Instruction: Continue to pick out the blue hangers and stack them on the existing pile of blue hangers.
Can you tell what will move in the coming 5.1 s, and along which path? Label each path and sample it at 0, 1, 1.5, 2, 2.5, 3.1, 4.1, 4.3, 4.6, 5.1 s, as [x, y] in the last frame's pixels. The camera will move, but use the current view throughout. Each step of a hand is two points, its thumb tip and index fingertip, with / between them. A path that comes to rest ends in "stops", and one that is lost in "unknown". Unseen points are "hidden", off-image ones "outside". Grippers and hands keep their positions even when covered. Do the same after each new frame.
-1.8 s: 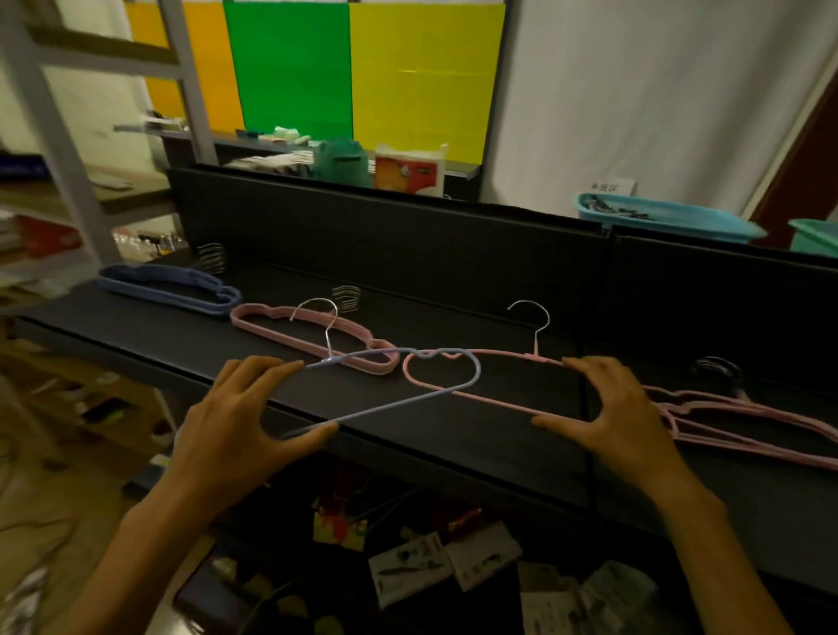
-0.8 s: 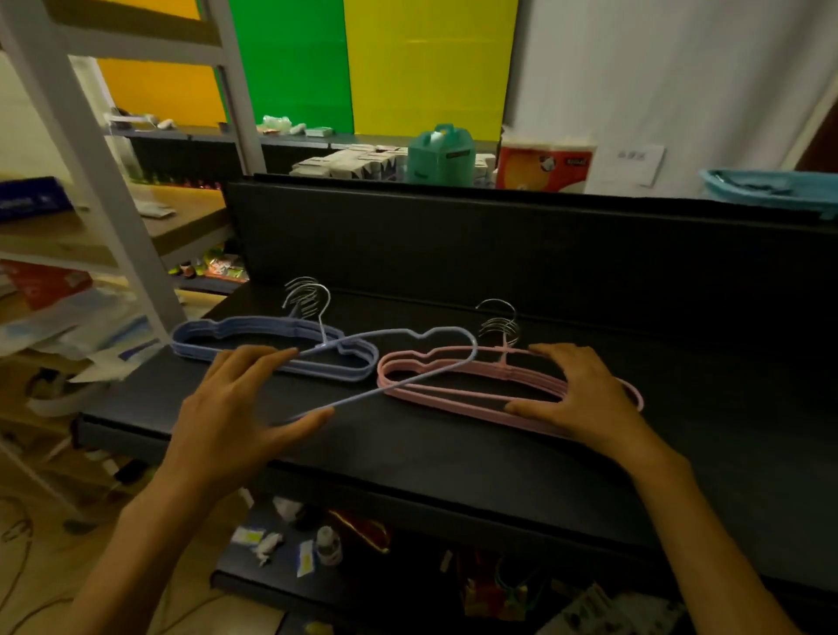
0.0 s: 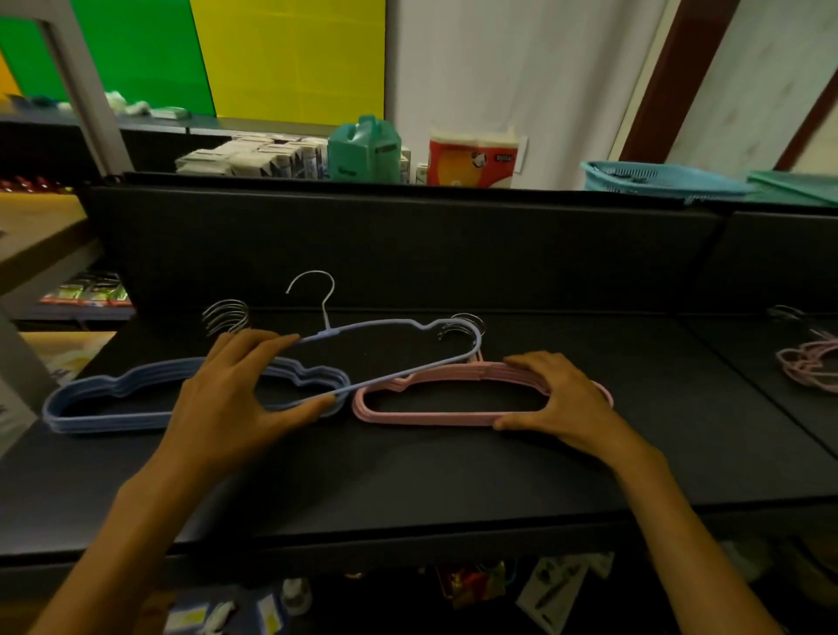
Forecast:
blue hanger: [338, 363] [294, 360] [211, 372] [204, 384] stops
left hand: [328, 405]/[297, 336] [286, 398]/[254, 331] [182, 400]/[189, 337] [168, 413]/[183, 343] [184, 411]/[186, 336] [411, 387]/[411, 324] outside outside outside outside
right hand: [494, 425]/[504, 354] [463, 369]/[462, 323] [407, 361]/[419, 322] [388, 371]/[404, 336] [379, 375]/[394, 339] [516, 406]/[527, 364] outside outside outside outside

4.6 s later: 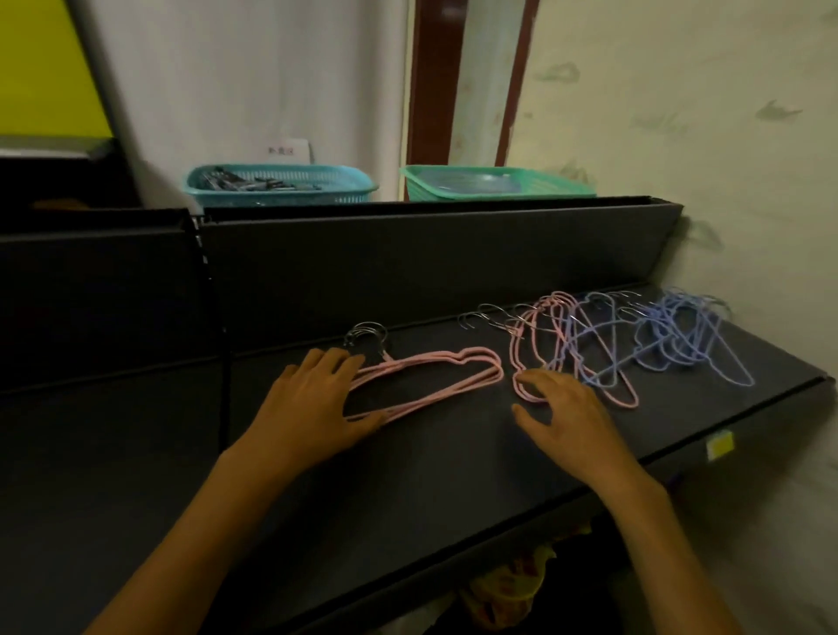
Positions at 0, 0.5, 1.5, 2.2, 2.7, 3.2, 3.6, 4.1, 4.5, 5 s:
pink hanger: [393, 385] [399, 384] [286, 397] [274, 395] [290, 404] [19, 574] hidden hidden hidden hidden
pink hanger: hidden hidden [401, 388] [409, 386] [479, 371] [381, 405] [17, 532] outside outside outside
left hand: [391, 410]/[368, 343] [417, 408]/[365, 354] [295, 432]/[245, 368] [280, 438]/[228, 370] [306, 450]/[240, 387] outside unknown
right hand: [514, 408]/[516, 373] [484, 362]/[477, 329] [433, 404]/[425, 341] [427, 413]/[423, 348] [492, 401]/[492, 333] [395, 446]/[394, 360] [20, 606]/[84, 452] outside outside outside

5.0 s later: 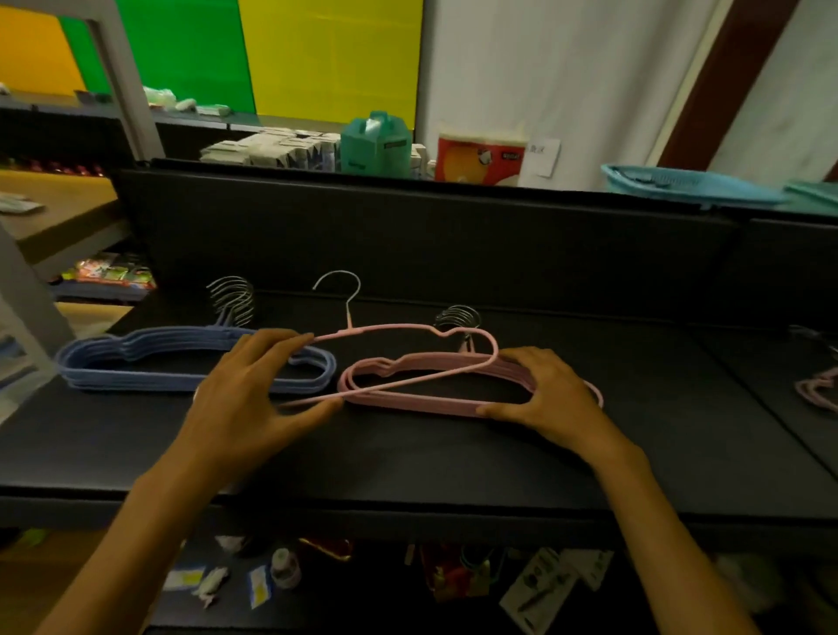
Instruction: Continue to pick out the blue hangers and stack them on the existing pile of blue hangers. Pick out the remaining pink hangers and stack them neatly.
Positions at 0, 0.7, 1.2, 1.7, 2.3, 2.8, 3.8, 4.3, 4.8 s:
pink hanger: [350, 363] [382, 352] [399, 353] [461, 371] [463, 377] stops
left hand: [336, 407]/[315, 331] [370, 392]/[347, 321] [388, 389]/[366, 319] [454, 401]/[438, 332] [462, 402]/[447, 336] [463, 403]/[447, 334] [686, 445]/[680, 371] outside outside
right hand: [478, 412]/[496, 350] [476, 411]/[494, 343] [504, 402]/[509, 346] [601, 378]/[608, 338] [597, 376]/[603, 338] [597, 382]/[603, 345] outside outside outside

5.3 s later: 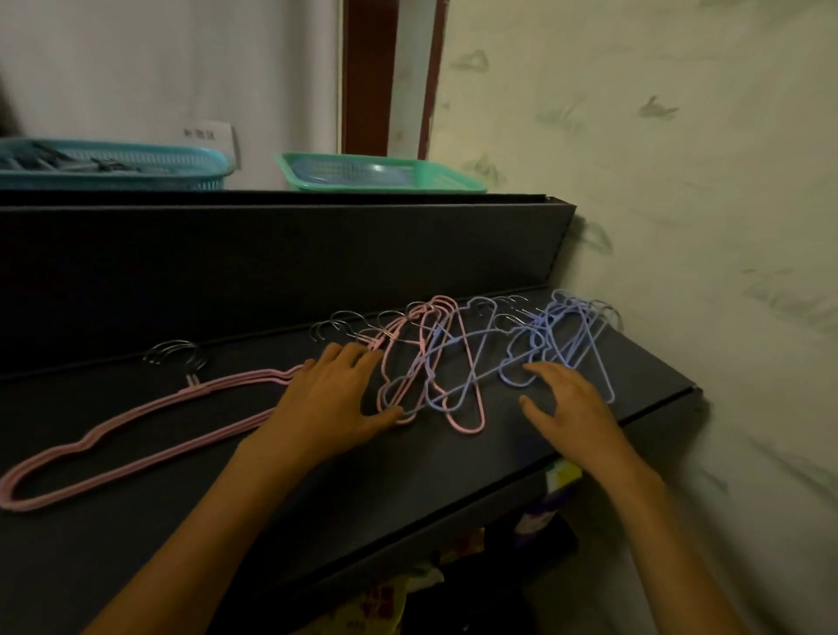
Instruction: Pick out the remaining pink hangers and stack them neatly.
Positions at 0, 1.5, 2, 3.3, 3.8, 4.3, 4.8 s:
blue hanger: [452, 360] [414, 373] [387, 370] [81, 461] outside outside outside
pink hanger: [190, 419] [190, 419] [192, 416] outside hidden hidden hidden
left hand: [407, 407]/[387, 336] [242, 435]/[191, 380] [185, 448]/[135, 384] unknown
right hand: [520, 398]/[525, 363] [448, 398]/[429, 335] [402, 400]/[412, 338] [72, 542]/[109, 402] outside outside outside

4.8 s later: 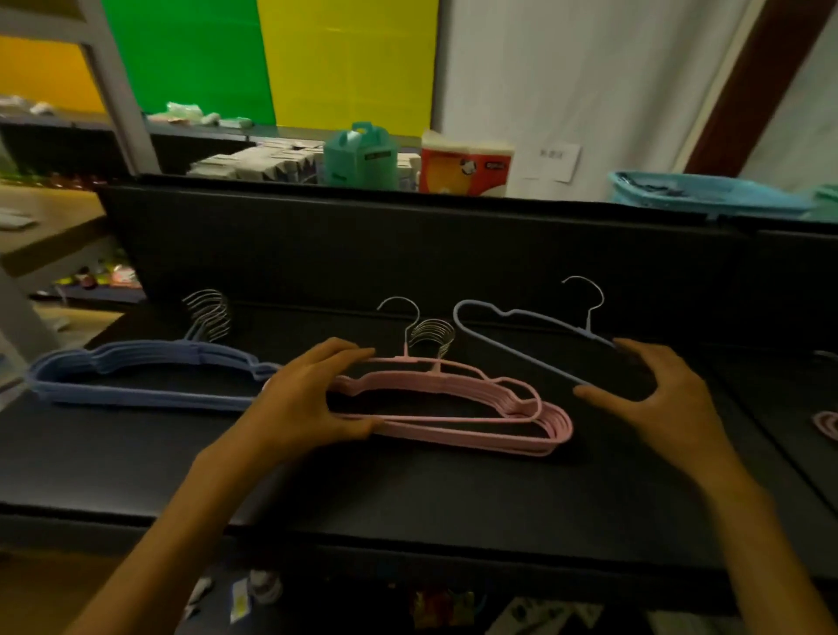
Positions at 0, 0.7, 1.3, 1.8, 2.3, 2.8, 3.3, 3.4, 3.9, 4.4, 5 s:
blue hanger: [580, 359] [597, 385] [597, 381] [578, 369] [462, 345] [212, 347] [144, 363] [147, 364] [146, 363] [141, 363] [129, 367]
pink hanger: [403, 389] [427, 398] stops
left hand: [378, 423]/[380, 344] [409, 422]/[414, 348] [411, 428]/[415, 349] [397, 399]/[398, 341] [260, 376]/[251, 322] [19, 361]/[21, 310] [9, 346]/[18, 295] [17, 344]/[27, 294] [25, 345]/[35, 293] [22, 353]/[36, 300] [183, 370]/[203, 314]
right hand: [579, 394]/[617, 337] [595, 421]/[646, 368] [592, 419]/[641, 362] [575, 409]/[618, 348] [463, 384]/[496, 314] [214, 381]/[267, 315] [147, 394]/[206, 330] [149, 395]/[210, 330] [147, 395]/[203, 331] [140, 395]/[199, 330] [309, 411]/[338, 365]

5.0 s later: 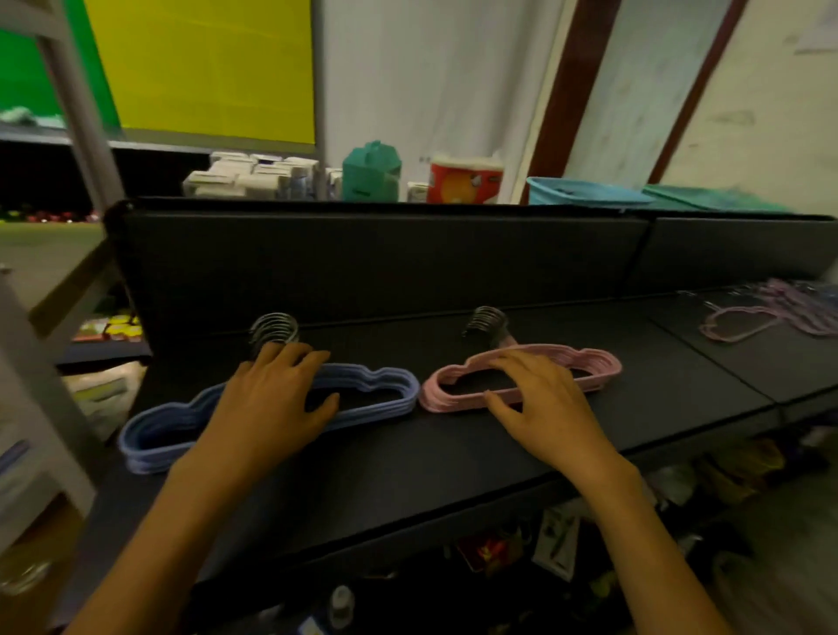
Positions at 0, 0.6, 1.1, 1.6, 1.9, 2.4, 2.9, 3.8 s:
pink hanger: [736, 322] [736, 322] [736, 322] [736, 322] [736, 322] [736, 321] [761, 305] [780, 301]
left hand: [346, 390]/[333, 336] [701, 406]/[681, 358] [825, 385]/[807, 349] [792, 329]/[774, 297] [786, 327]/[758, 296] [779, 324]/[736, 301] [808, 312]/[759, 288] [817, 307]/[788, 281]
right hand: [483, 392]/[484, 352] [814, 430]/[814, 397] outside outside outside [837, 314]/[825, 299] outside/[825, 294] outside/[800, 284]

